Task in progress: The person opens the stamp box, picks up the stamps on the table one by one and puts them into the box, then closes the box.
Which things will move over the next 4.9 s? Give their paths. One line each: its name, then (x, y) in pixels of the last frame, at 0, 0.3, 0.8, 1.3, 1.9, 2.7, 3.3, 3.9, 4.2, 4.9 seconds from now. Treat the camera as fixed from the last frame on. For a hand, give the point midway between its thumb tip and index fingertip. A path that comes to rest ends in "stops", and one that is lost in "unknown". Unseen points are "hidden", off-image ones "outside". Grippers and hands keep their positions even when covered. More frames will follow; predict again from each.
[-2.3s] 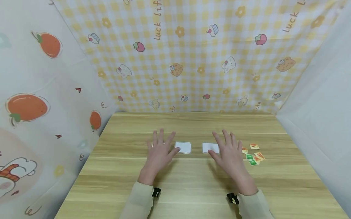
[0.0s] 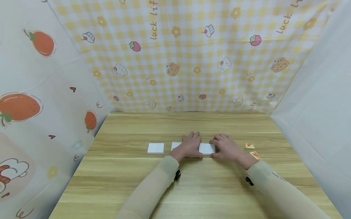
clear plastic box lid: (207, 148) (207, 149) (208, 148) (209, 142) (208, 132) (206, 128) stops
left hand: (200, 150) (200, 151) (199, 151) (200, 152) (200, 152) (199, 153) (200, 152) (200, 151) (200, 151) (185, 145)
right hand: (209, 151) (209, 152) (210, 150) (213, 144) (211, 132) (208, 131) (208, 129) (208, 129) (207, 129) (205, 124)

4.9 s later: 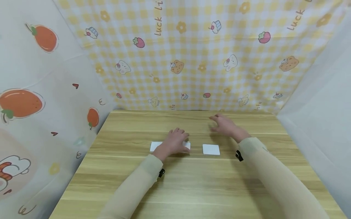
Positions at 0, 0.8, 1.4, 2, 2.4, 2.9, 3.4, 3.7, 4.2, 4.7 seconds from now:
clear plastic box lid: (186, 145) (186, 145) (181, 147) (182, 147) (181, 147) (181, 147) (181, 146) (182, 143) (183, 138) (182, 129)
left hand: (188, 145) (175, 149) stops
right hand: (209, 124) (185, 143) (182, 149) (182, 149) (182, 149) (183, 148) (186, 147) (187, 144) (187, 139) (185, 130)

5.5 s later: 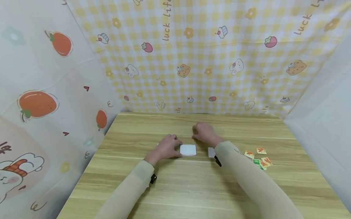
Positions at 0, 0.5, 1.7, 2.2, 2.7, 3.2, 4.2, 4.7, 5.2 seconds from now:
left hand: (181, 151) (181, 151) (172, 149) (161, 150) (160, 150) (160, 151) stops
right hand: (192, 136) (192, 136) (180, 135) (169, 144) (166, 151) (166, 151) stops

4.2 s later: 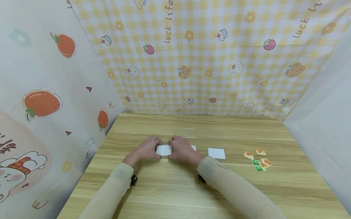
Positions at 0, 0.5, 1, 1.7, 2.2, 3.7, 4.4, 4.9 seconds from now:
clear plastic box lid: (164, 150) (165, 150) (165, 150) (165, 151) (166, 151) (169, 141) (169, 131) (168, 133)
right hand: (166, 152) (167, 153) (167, 153) (165, 154) (165, 154) (171, 144) (171, 132) (171, 134)

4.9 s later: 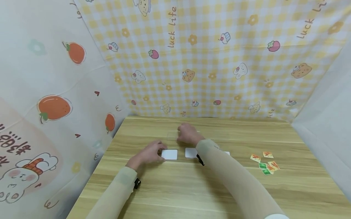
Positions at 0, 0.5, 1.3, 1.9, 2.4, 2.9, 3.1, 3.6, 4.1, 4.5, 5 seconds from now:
left hand: (164, 156) (164, 157) (164, 156) (164, 155) (174, 150) (192, 150) (198, 151) (207, 154) (215, 158) stops
right hand: (176, 137) (175, 140) (175, 139) (175, 134) (182, 132) (202, 134) (211, 139) (242, 146) (252, 157) stops

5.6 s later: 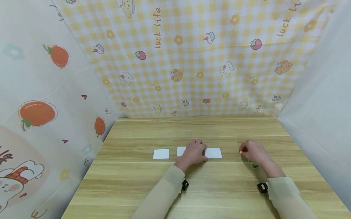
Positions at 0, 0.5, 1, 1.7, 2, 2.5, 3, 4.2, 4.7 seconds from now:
yellow and red stamp: (242, 151) (242, 149) (240, 148) (238, 149) (236, 148) (232, 148) (220, 151) stops
right hand: (240, 154) (238, 152) (237, 149) (236, 146) (236, 145) (230, 146) (218, 149) (216, 149) (215, 149)

